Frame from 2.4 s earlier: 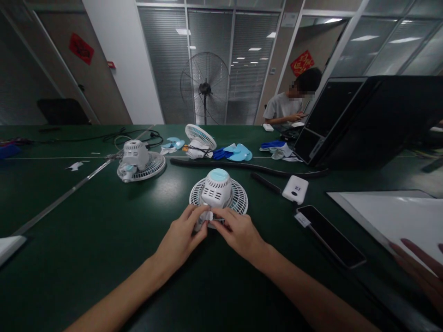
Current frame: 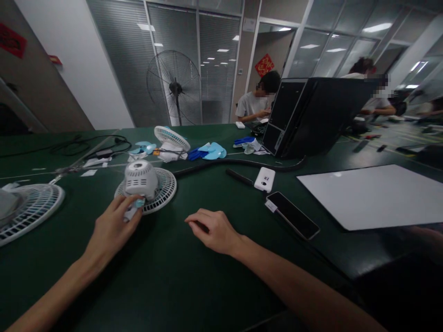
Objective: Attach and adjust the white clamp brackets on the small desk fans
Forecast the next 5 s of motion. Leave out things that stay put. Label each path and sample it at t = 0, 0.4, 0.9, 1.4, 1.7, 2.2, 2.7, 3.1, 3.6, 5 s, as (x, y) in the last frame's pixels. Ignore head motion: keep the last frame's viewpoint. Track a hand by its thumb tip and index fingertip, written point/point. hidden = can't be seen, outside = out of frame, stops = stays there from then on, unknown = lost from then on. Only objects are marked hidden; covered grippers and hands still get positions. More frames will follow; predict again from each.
small white desk fan with uncapped motor: (145, 186) (185, 195) (126, 181) (108, 177) (97, 175) (100, 175) (152, 189) (184, 196) stops
light blue screw knob: (139, 203) (176, 224) (98, 193) (115, 191) (123, 191) (135, 189) (135, 189) (135, 189) (194, 244) (193, 214)
white clamp bracket: (131, 211) (169, 235) (92, 199) (95, 199) (96, 198) (99, 198) (134, 217) (174, 221) (168, 244) (171, 224)
left hand: (142, 210)/(142, 198) (176, 232)/(181, 216) (108, 195)/(104, 186) unknown
right hand: (192, 226)/(185, 222) (188, 232)/(181, 218) (196, 222)/(188, 216) (195, 222)/(187, 217) (196, 222)/(187, 216) (195, 221)/(187, 217) (187, 234)/(183, 214) (182, 251)/(180, 242) (195, 249)/(188, 244) (194, 216)/(184, 213)

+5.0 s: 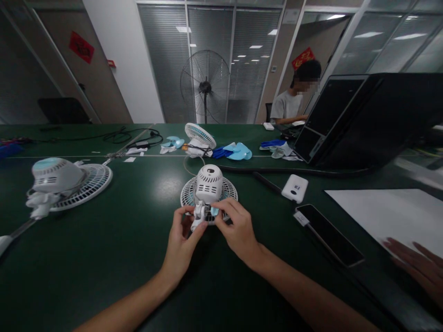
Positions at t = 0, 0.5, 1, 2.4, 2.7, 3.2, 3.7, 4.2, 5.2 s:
light blue screw knob: (215, 211) (205, 211) (209, 212) stops
left hand: (204, 221)/(195, 210) (194, 217)/(193, 209) (200, 220)/(198, 213) (202, 218)/(198, 215) (206, 222)/(199, 215) stops
right hand: (219, 213)/(211, 208) (211, 217)/(202, 205) (211, 213)/(210, 206) (216, 219)/(210, 211) (213, 214)/(213, 218) (214, 217)/(211, 216) (213, 215)/(211, 217) (212, 214)/(212, 218) (210, 212)/(211, 221)

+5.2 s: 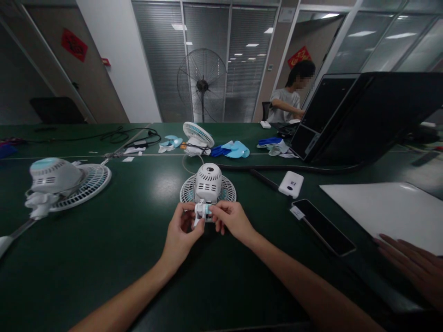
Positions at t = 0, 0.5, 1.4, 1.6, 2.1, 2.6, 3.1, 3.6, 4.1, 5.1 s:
right hand: (209, 208)/(211, 217) (210, 208)/(211, 213) (210, 210)/(211, 216) (212, 213)/(212, 211) (212, 215)/(212, 210) (211, 217)/(209, 209) (218, 218)/(205, 213) (215, 218)/(206, 215) stops

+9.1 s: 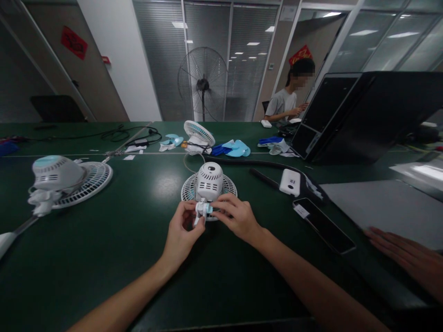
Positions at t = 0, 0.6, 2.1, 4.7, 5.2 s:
light blue screw knob: (210, 209) (209, 209) (209, 209) (133, 164) (133, 164)
white clamp bracket: (200, 212) (199, 213) (201, 212) (129, 169) (129, 169)
white clamp bracket: (42, 203) (42, 203) (42, 203) (42, 203) (51, 197)
right hand: (215, 213)/(212, 208) (214, 210)/(214, 212) (212, 207)/(213, 213) (209, 217)/(209, 229) (210, 217)/(209, 228)

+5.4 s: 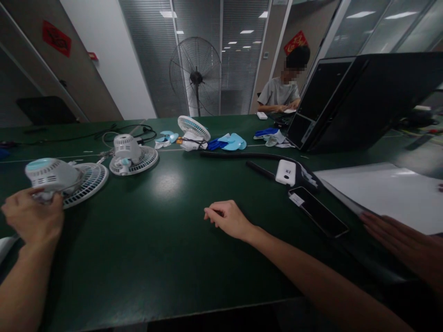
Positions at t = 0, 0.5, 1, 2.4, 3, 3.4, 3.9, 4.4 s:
small white desk fan with blue motor cap: (62, 180) (64, 180) (57, 199) (208, 182) stops
white clamp bracket: (47, 197) (53, 192) (97, 213) (202, 224) (202, 224) (201, 224) (191, 220) (193, 213)
small white screw knob: hidden hidden (116, 189) hidden (209, 215) (218, 203) (220, 197) (220, 196)
right hand: (206, 210)/(206, 221) (206, 211)/(206, 222) (206, 211)/(207, 222) (211, 208)/(208, 217) (206, 220)/(206, 212) (224, 197)/(220, 201) (218, 195)/(218, 196) (219, 194)/(223, 200)

